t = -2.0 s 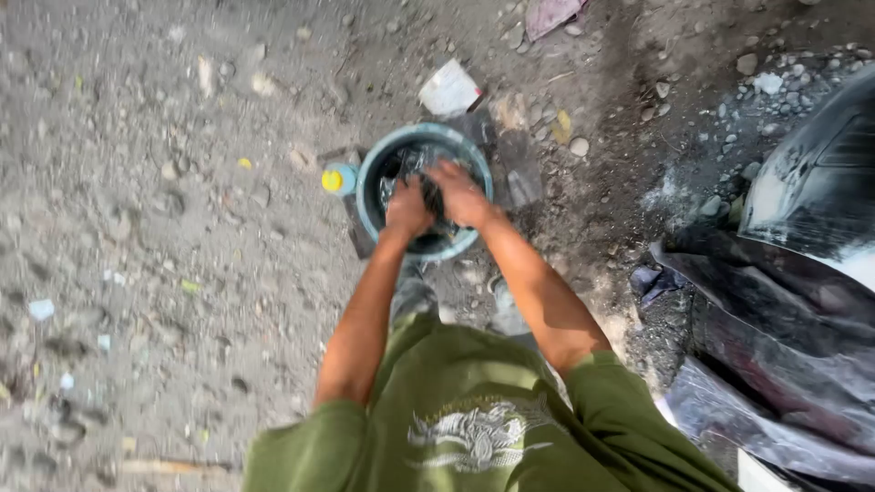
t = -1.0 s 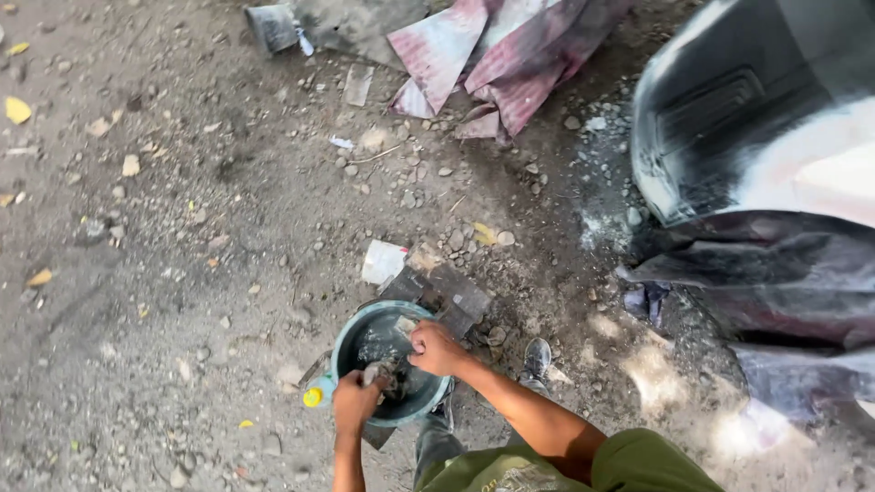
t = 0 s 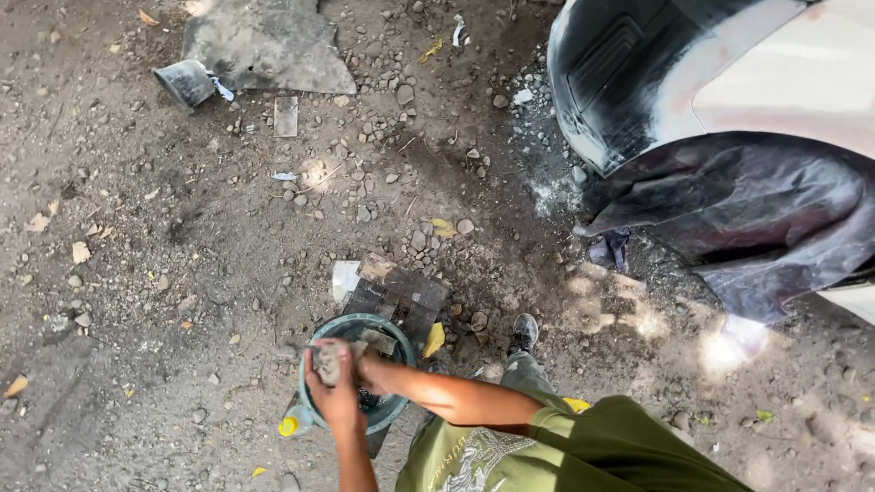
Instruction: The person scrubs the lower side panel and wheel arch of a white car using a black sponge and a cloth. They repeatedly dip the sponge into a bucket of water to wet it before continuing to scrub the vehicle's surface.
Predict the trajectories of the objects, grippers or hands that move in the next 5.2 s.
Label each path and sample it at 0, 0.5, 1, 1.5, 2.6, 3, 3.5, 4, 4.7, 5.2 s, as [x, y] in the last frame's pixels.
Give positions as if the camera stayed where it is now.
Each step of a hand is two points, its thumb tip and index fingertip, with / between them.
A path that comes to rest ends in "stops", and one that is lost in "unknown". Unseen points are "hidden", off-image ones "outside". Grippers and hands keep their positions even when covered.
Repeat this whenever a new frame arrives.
grey-beige cloth rag: [332, 361] [324, 374] [352, 359] [623, 222] outside outside outside outside outside outside
dark sandpaper sheet with yellow backing: hidden hidden hidden [586, 247] [864, 306] [872, 298] outside outside outside [870, 271]
left hand: [341, 358]/[315, 349] [337, 358]/[326, 359] [328, 330]/[349, 349] [608, 219]/[613, 218] outside outside outside outside outside outside
right hand: [332, 346]/[318, 345] [328, 354]/[322, 361] [351, 337]/[339, 343] [592, 238]/[601, 229] outside/[872, 302] outside outside outside [865, 259]/[871, 284] [863, 266]/outside

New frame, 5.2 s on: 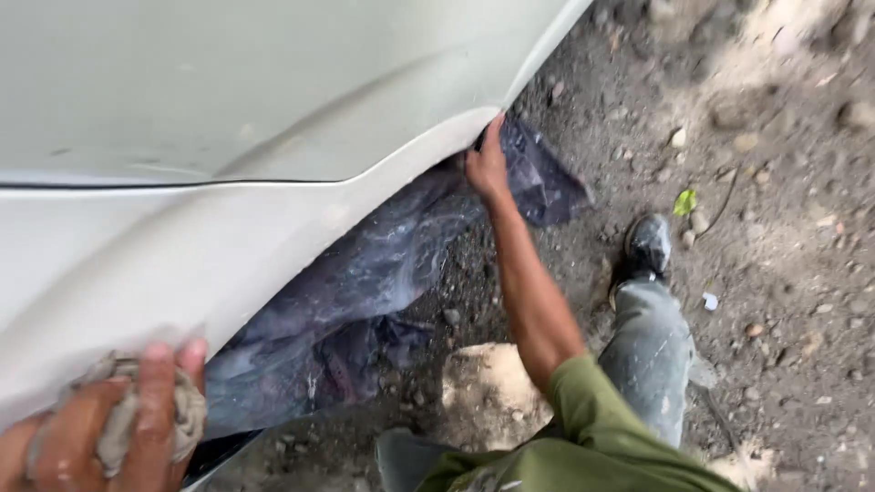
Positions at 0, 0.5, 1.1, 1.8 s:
grey-beige cloth rag: [144, 407] [157, 406] [165, 383] [157, 367]
dark sandpaper sheet with yellow backing: [480, 139] [433, 185] [474, 150] [442, 153]
left hand: [159, 391]/[158, 381] [182, 405]/[189, 392] [132, 357]/[139, 344] [198, 330]/[214, 311]
right hand: [468, 157]/[504, 114] [440, 186]/[470, 134] [470, 155]/[506, 115] [443, 162]/[479, 117]

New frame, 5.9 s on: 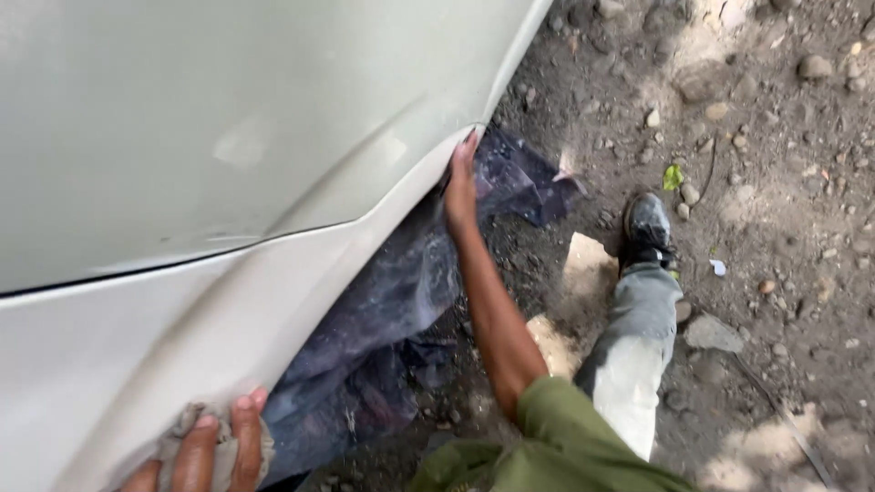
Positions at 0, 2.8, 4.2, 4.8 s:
grey-beige cloth rag: [212, 444] [229, 479] outside outside
dark sandpaper sheet with yellow backing: [448, 175] [437, 212] [472, 172] [520, 166]
left hand: [259, 432]/[240, 416] [281, 444]/[257, 435] outside/[221, 477] outside
right hand: [457, 163]/[477, 141] [427, 235]/[461, 189] [464, 168]/[486, 138] [525, 162]/[535, 139]

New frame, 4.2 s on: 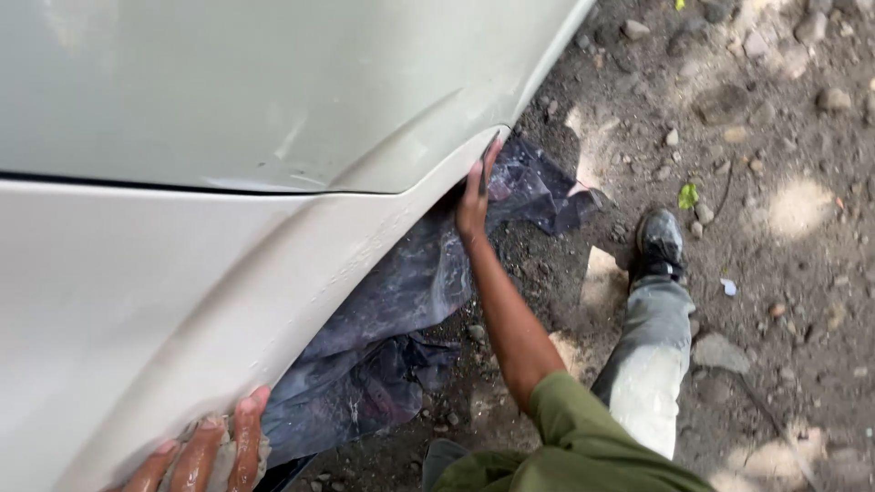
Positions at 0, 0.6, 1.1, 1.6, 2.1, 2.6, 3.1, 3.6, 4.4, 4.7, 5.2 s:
grey-beige cloth rag: [219, 454] [238, 463] [257, 433] [443, 324] [454, 322] [461, 312] [458, 306] [458, 312] [459, 314] [451, 315] [452, 328]
dark sandpaper sheet with yellow backing: [485, 164] [528, 166] [553, 189] [497, 152] [483, 134] [484, 139] [480, 125] [476, 102] [444, 129] [369, 173] [473, 124]
left hand: [239, 438]/[248, 404] [233, 462]/[252, 431] [311, 404]/[290, 402] [463, 311]/[446, 302] [478, 317]/[460, 307] [485, 304]/[467, 295] [480, 299]/[463, 289] [477, 297]/[459, 289] [480, 306]/[462, 298] [475, 307]/[456, 300] [468, 313]/[450, 311]
right hand: [479, 159]/[500, 135] [534, 162]/[544, 143] [527, 195]/[543, 196] [484, 152]/[492, 145] [475, 130]/[482, 125] [471, 129]/[481, 131] [467, 118]/[480, 123] [436, 76]/[450, 80] [415, 116]/[423, 119] [338, 175]/[344, 185] [449, 102]/[453, 106]

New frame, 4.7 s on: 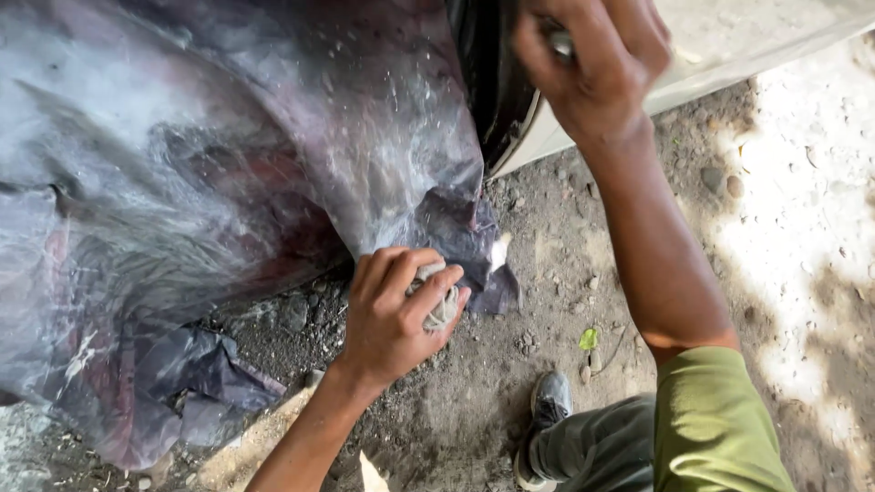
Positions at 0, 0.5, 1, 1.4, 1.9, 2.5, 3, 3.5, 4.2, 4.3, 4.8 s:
grey-beige cloth rag: [433, 295] [434, 307] [451, 293] [454, 287] [287, 431] outside hidden hidden hidden hidden hidden
dark sandpaper sheet with yellow backing: [558, 41] [568, 135] [562, 149] [523, 202] [339, 379] outside hidden hidden hidden hidden hidden
left hand: [467, 302]/[458, 277] [465, 299]/[455, 280] [476, 292]/[470, 270] [465, 296]/[464, 273] [317, 426]/[293, 390] outside unknown
right hand: [534, 14]/[549, 16] [561, 105]/[563, 109] [546, 133]/[553, 136] [506, 196]/[513, 202] [366, 338]/[374, 336] outside unknown

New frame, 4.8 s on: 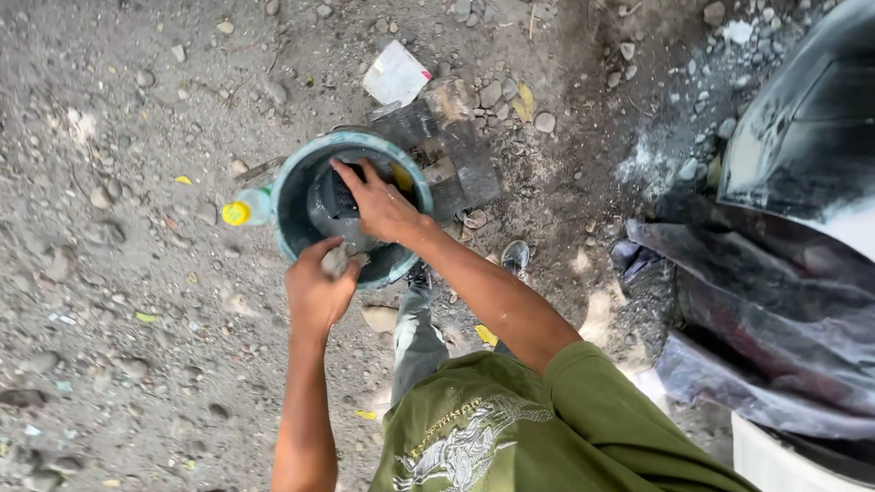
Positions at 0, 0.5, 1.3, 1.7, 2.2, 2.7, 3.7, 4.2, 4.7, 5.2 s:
grey-beige cloth rag: [338, 260] [333, 261] [325, 264] [304, 274] [344, 262] [358, 249] [239, 266] [240, 271] [306, 244] [323, 250]
dark sandpaper sheet with yellow backing: [398, 178] [379, 190] [336, 219] [304, 219] [335, 192] [384, 173] [244, 218] [243, 230] [280, 184] [296, 182]
black textured sponge pad: [344, 191] [372, 188] [395, 161] [380, 192] [382, 201] [459, 185] [365, 231] [365, 231] hidden hidden
brown sanding block: [375, 180] [375, 180] [375, 180] [375, 180] hidden hidden hidden [361, 176] [309, 183] [337, 187]
left hand: [357, 262]/[339, 239] [380, 208]/[365, 210] [329, 249]/[315, 239] [315, 257]/[302, 241] [355, 272]/[344, 227] [388, 242]/[354, 200] [252, 238]/[239, 245] [249, 248]/[243, 254] [301, 208]/[297, 204] [322, 209]/[331, 218]
right hand: [368, 221]/[335, 157] [384, 191]/[359, 158] [380, 174]/[385, 121] [366, 208]/[367, 148] [355, 230]/[369, 173] [435, 216]/[443, 212] [378, 205]/[353, 194] [347, 200]/[364, 175] [306, 220]/[298, 160] [326, 215]/[325, 171]

